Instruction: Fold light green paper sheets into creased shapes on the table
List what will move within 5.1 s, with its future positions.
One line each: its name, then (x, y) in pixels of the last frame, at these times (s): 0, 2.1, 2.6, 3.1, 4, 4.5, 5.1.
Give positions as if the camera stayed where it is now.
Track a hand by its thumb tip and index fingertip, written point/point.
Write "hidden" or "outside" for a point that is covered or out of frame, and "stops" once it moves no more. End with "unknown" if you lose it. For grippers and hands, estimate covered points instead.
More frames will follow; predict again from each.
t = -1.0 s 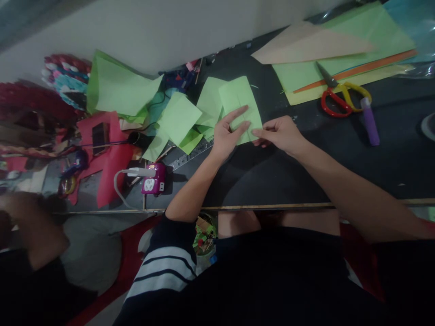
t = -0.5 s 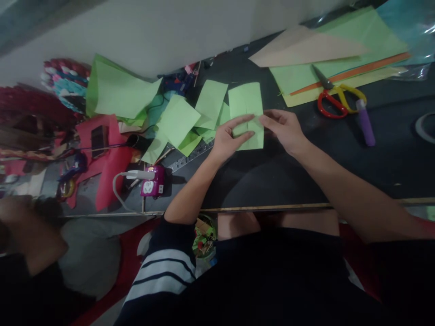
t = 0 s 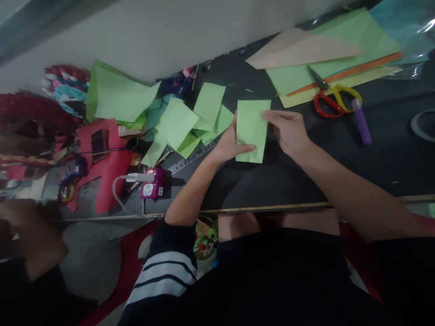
light green creased paper sheet: (252, 130) (275, 121) (260, 108) (251, 140) (254, 124) (252, 122) (245, 122)
left hand: (257, 148)/(247, 108) (272, 94)/(271, 101) (234, 95)/(235, 94) (236, 99)/(232, 113) (258, 119)/(264, 122) (254, 122)/(250, 122) (260, 124)/(261, 123)
right hand: (256, 112)/(262, 117) (262, 105)/(281, 101) (297, 99)/(320, 95) unknown

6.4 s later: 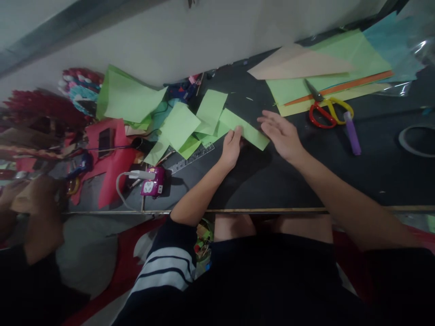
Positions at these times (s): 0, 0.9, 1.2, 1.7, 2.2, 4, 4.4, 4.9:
light green creased paper sheet: hidden (265, 131) (271, 128) (273, 135) (263, 147) (266, 128) (252, 143) (267, 145)
right hand: (252, 130)/(251, 119) (251, 137)/(256, 133) (254, 130)/(259, 127) (279, 103)/(277, 109) (261, 122)/(261, 127) (267, 124)/(263, 111) (261, 136)/(250, 138) (258, 140)/(258, 144)

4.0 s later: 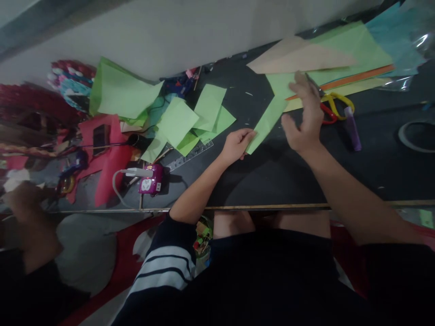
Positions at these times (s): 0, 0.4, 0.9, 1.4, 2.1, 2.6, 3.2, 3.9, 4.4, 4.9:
light green creased paper sheet: (266, 124) (252, 140) (268, 142) (257, 132) (268, 131) (256, 113) (258, 140) (250, 129) (235, 119) (253, 126)
left hand: (255, 132)/(257, 140) (257, 129)/(250, 144) (256, 136)/(258, 133) (254, 130)/(254, 131) (252, 138)/(258, 132) (247, 130)/(251, 123) (250, 118)/(252, 115) (250, 120)/(256, 118) (223, 111)/(233, 104) (255, 143)/(272, 131)
right hand: (268, 120)/(264, 106) (262, 132)/(250, 135) (259, 137)/(259, 140) (259, 127)/(255, 125) (281, 123)/(279, 125) (265, 119)/(267, 126) (247, 127)/(253, 131) (256, 124)/(255, 126) (274, 123)/(274, 123) (251, 118)/(261, 128)

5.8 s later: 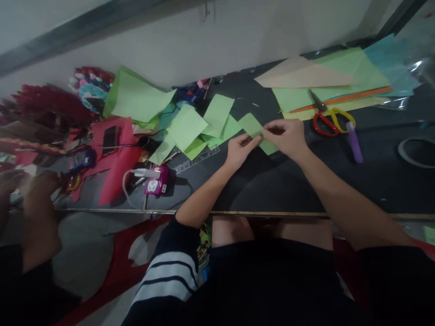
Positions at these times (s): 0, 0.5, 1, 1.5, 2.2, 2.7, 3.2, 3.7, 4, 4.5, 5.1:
light green creased paper sheet: (258, 133) (256, 137) (253, 138) (240, 129) (251, 120) (249, 146) (248, 142) (245, 127) (248, 130) (251, 126) (255, 137)
left hand: (263, 134)/(256, 143) (260, 133)/(257, 131) (254, 134)/(256, 131) (238, 120)/(238, 122) (256, 142)/(256, 129) (254, 140)/(258, 130) (252, 134)/(254, 129) (255, 137)/(254, 138) (259, 149)/(262, 125) (257, 145)/(259, 124) (249, 129)/(248, 132)
right hand: (260, 133)/(258, 133) (263, 133)/(262, 136) (265, 137)/(265, 138) (275, 125)/(274, 128) (262, 134)/(261, 137) (261, 132)/(259, 135) (261, 139)/(262, 139) (254, 136)/(252, 126) (247, 141)/(245, 125) (247, 140)/(245, 134) (259, 131)/(261, 134)

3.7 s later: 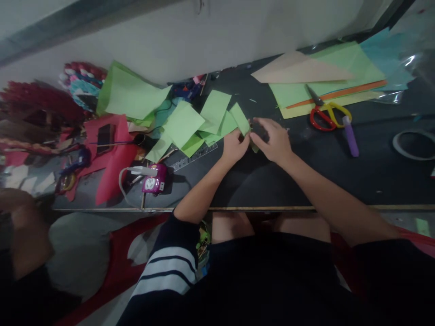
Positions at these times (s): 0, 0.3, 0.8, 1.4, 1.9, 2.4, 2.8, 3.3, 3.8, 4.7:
light green creased paper sheet: (243, 123) (246, 126) (248, 122) (252, 133) (248, 130) (251, 136) (253, 130) (249, 123) (254, 128) (266, 121)
left hand: (253, 132)/(251, 134) (257, 145)/(259, 121) (254, 141)/(257, 120) (246, 124)/(246, 128) (243, 124)/(240, 132) (253, 136)/(241, 125) (248, 142)/(242, 119) (235, 119)/(236, 124) (236, 124)/(240, 123) (237, 121)/(236, 124)
right hand: (251, 132)/(250, 122) (245, 137)/(243, 121) (245, 136)/(243, 130) (256, 127)/(259, 129) (259, 123)/(261, 123) (262, 117)/(255, 127) (257, 119)/(258, 127) (260, 122)/(260, 109) (266, 140)/(260, 143) (284, 130)/(281, 142)

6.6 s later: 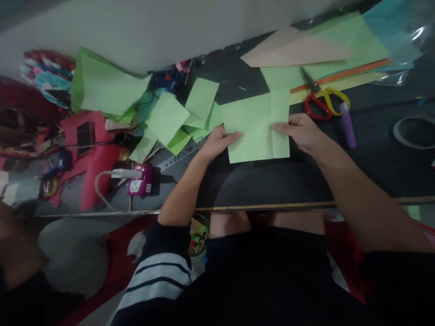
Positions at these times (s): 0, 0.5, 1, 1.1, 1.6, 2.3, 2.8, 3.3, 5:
light green creased paper sheet: (257, 128) (258, 130) (252, 147) (257, 145) (262, 170) (262, 135) (263, 132) (262, 133) (252, 135)
left hand: (244, 134)/(238, 135) (242, 131)/(236, 137) (232, 119)/(233, 137) (238, 122)/(231, 143) (249, 163)/(253, 142) (275, 115)/(246, 135) (259, 105)/(255, 111) (258, 105)/(255, 113) (273, 97)/(264, 104)
right hand: (265, 127)/(269, 129) (265, 131)/(270, 128) (280, 135)/(274, 141) (278, 128)/(272, 139) (247, 153)/(253, 150) (257, 106)/(268, 118) (258, 106)/(269, 123) (257, 107)/(271, 124) (255, 106)/(264, 118)

